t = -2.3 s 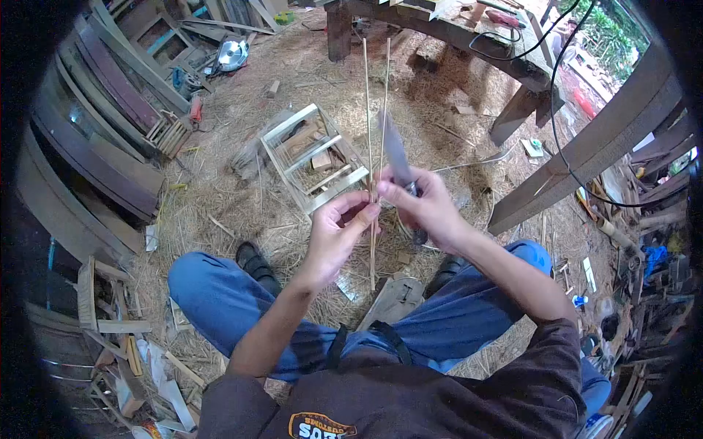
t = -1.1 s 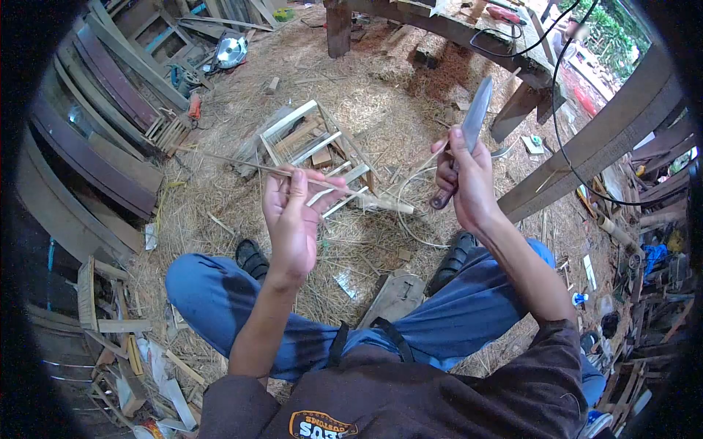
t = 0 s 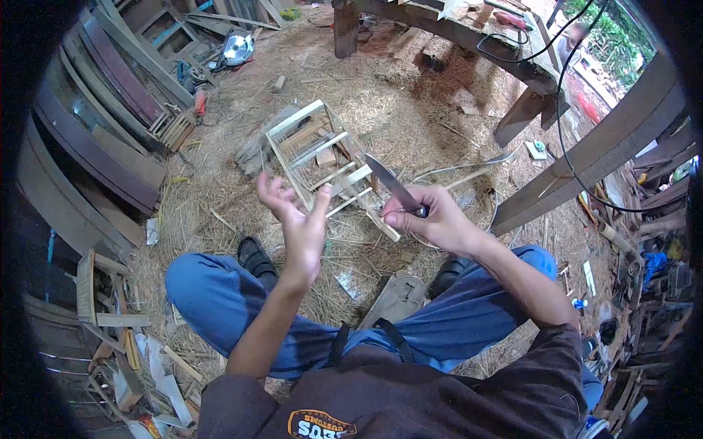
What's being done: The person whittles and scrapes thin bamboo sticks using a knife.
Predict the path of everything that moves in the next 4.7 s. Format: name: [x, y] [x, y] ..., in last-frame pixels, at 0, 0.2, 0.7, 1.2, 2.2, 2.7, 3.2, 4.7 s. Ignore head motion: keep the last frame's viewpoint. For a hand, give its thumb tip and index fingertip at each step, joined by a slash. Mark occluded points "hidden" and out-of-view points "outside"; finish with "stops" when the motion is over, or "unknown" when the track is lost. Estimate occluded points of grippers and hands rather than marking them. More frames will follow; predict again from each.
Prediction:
knife: [404, 196] [406, 192] [404, 191] [421, 200] [405, 182] [408, 179] [413, 179] [415, 169]
thin bamboo stick: [313, 195] [320, 196] [336, 198] [384, 189] [349, 198] [362, 186] [362, 187] [332, 177]
thin bamboo stick: [445, 188] [452, 185] [462, 185] [484, 186] [446, 179] [451, 185] [432, 196] [401, 192]
left hand: [318, 181]/[290, 167] [361, 201]/[361, 183] [381, 222]/[364, 210] [396, 221]/[367, 185] [362, 198]/[361, 183] [368, 196]/[374, 188] [362, 192]/[373, 190] [333, 181]/[341, 173]
right hand: [386, 223]/[384, 218] [389, 222]/[387, 217] [400, 214]/[396, 209] [397, 199]/[399, 191] [396, 191]/[398, 186] [399, 186]/[400, 181] [394, 189]/[393, 198] [393, 162]/[391, 166]

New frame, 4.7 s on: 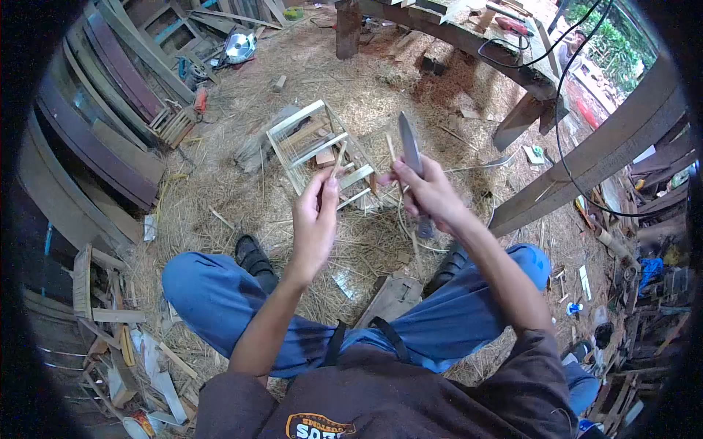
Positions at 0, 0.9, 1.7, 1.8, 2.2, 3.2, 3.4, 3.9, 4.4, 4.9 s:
knife: [415, 170] [377, 169] [427, 204] [414, 205] [399, 201] [393, 191] [394, 190] [386, 187] [383, 187] [407, 206]
thin bamboo stick: [333, 176] [352, 199] [325, 214] [339, 213] [336, 216] [348, 206] [350, 205] [347, 199] [319, 215] [331, 227]
left hand: [334, 180]/[342, 172] [345, 163]/[347, 159] [370, 210]/[370, 199] [371, 215]/[372, 205] [364, 209]/[362, 203] [365, 202]/[358, 205] [364, 200]/[359, 203] [356, 189]/[353, 190] [353, 192]/[350, 190] [373, 222]/[371, 217]
right hand: [393, 162]/[391, 166] [361, 170]/[359, 172] [406, 203]/[411, 193] [401, 209]/[405, 197] [386, 204]/[394, 197] [382, 195]/[390, 191] [380, 194]/[387, 190] [374, 187]/[381, 184] [372, 186]/[373, 181] [384, 213]/[389, 219]

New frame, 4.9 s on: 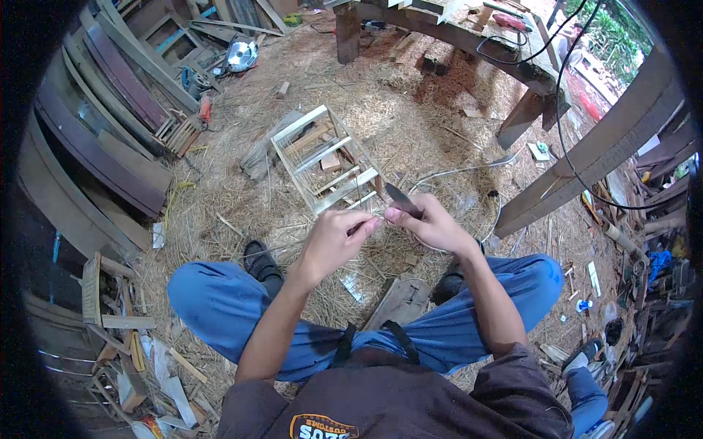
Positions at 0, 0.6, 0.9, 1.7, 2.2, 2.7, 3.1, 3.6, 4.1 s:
knife: [410, 207] [413, 192] [419, 188] [406, 189] [387, 190] [364, 192] [383, 182] [424, 177] [430, 175]
thin bamboo stick: [335, 230] [354, 213] [335, 223] [342, 195] [349, 203] [345, 207] [346, 209] [384, 205] [386, 209]
left hand: [376, 224]/[374, 220] [378, 197]/[386, 208] [372, 208]/[373, 218] [350, 183]/[359, 191] [351, 192]/[351, 189] [345, 197]/[340, 193] [334, 188]/[334, 186] [382, 202]/[390, 198] [384, 207]/[395, 206]
right hand: [387, 215]/[393, 221] [394, 182]/[394, 198] [389, 196]/[395, 212] [382, 193]/[383, 191] [378, 198]/[382, 192] [355, 197]/[357, 199] [370, 183]/[374, 185] [393, 176]/[391, 181] [398, 171]/[400, 182]

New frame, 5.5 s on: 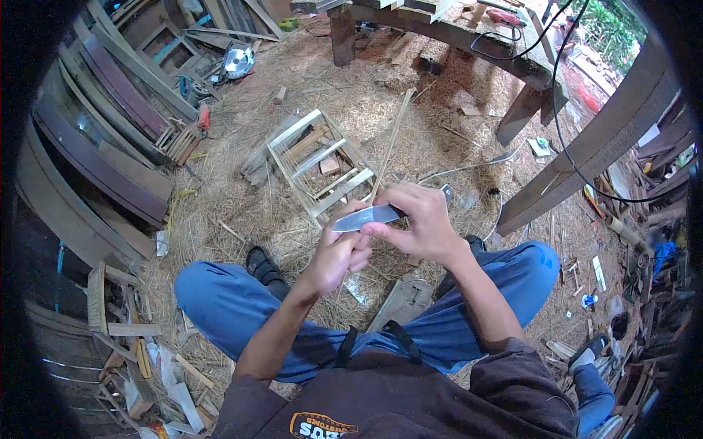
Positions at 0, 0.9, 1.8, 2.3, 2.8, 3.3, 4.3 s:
knife: [390, 213] [434, 155] [399, 189] [386, 193] [369, 204] [381, 198] [357, 181]
thin bamboo stick: [375, 192] [369, 210] [346, 190] [370, 190] [366, 202] [368, 208] [342, 191]
left hand: [365, 222]/[367, 206] [358, 220]/[367, 236] [337, 192]/[348, 218] [359, 208]/[366, 219] [357, 213]/[360, 217] [363, 221]/[368, 214] [339, 206]/[352, 198]
right hand: [368, 228]/[380, 206] [417, 165]/[433, 158] [385, 198]/[393, 178] [380, 207]/[382, 175] [371, 222]/[370, 190] [388, 205]/[390, 181] [361, 193]/[358, 176]

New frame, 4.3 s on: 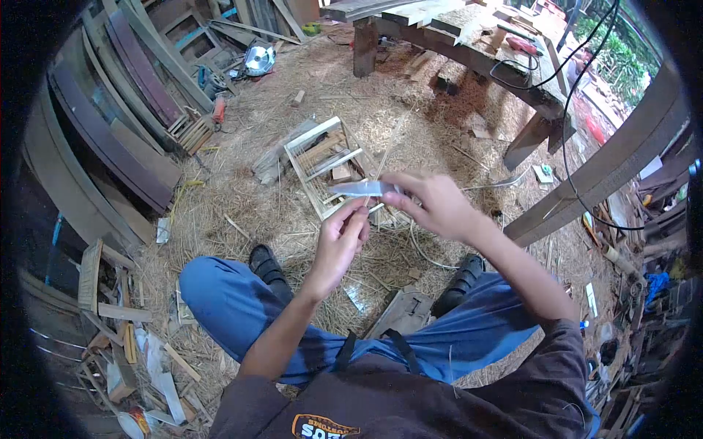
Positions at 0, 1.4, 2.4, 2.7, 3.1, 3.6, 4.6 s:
knife: [384, 189] [439, 147] [463, 162] [434, 176] [422, 200] [406, 209] [409, 199]
thin bamboo stick: [368, 198] [378, 199] [403, 208] [397, 210] [389, 218] [380, 205] [375, 196]
left hand: [364, 211]/[376, 205] [372, 208]/[384, 217] [394, 227]/[397, 226] [390, 224]/[394, 231] [386, 225]/[394, 236] [383, 214]/[389, 224] [371, 206]/[384, 203]
right hand: [388, 201]/[386, 185] [443, 156]/[445, 143] [433, 172]/[432, 172] [416, 184]/[408, 195] [409, 201]/[412, 198] [397, 214]/[399, 184] [397, 208]/[407, 178]

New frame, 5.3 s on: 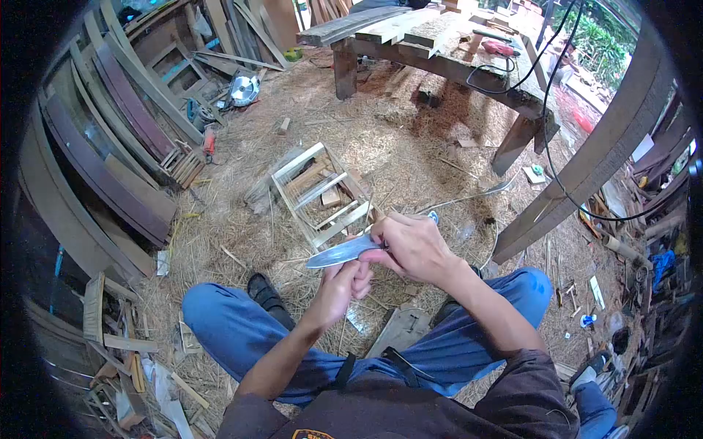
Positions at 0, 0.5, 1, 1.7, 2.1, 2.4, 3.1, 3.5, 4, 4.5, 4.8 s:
knife: [368, 241] [454, 134] [362, 242] [381, 227] [367, 236] [376, 226] [374, 249] [387, 221] [414, 199] [376, 240] [386, 232]
thin bamboo stick: [357, 252] [391, 268] [346, 248] [355, 252] [340, 257] [342, 256] [351, 275] [354, 252] [338, 250] [349, 264] [347, 276]
left hand: [359, 252]/[365, 257] [376, 273]/[385, 285] [344, 249]/[353, 257] [355, 245]/[362, 258] [340, 246]/[348, 247] [343, 238]/[350, 241] [363, 260]/[369, 252] [356, 239]/[366, 247] [343, 242]/[340, 210] [359, 251]/[358, 221] [356, 251]/[364, 225]
right hand: [365, 258]/[381, 237] [454, 146]/[469, 145] [358, 257]/[380, 238] [376, 238]/[407, 225] [363, 251]/[392, 234] [367, 241]/[397, 223] [365, 267]/[400, 243] [378, 230]/[416, 213] [402, 209]/[436, 202] [372, 256]/[400, 235] [377, 246]/[412, 224]

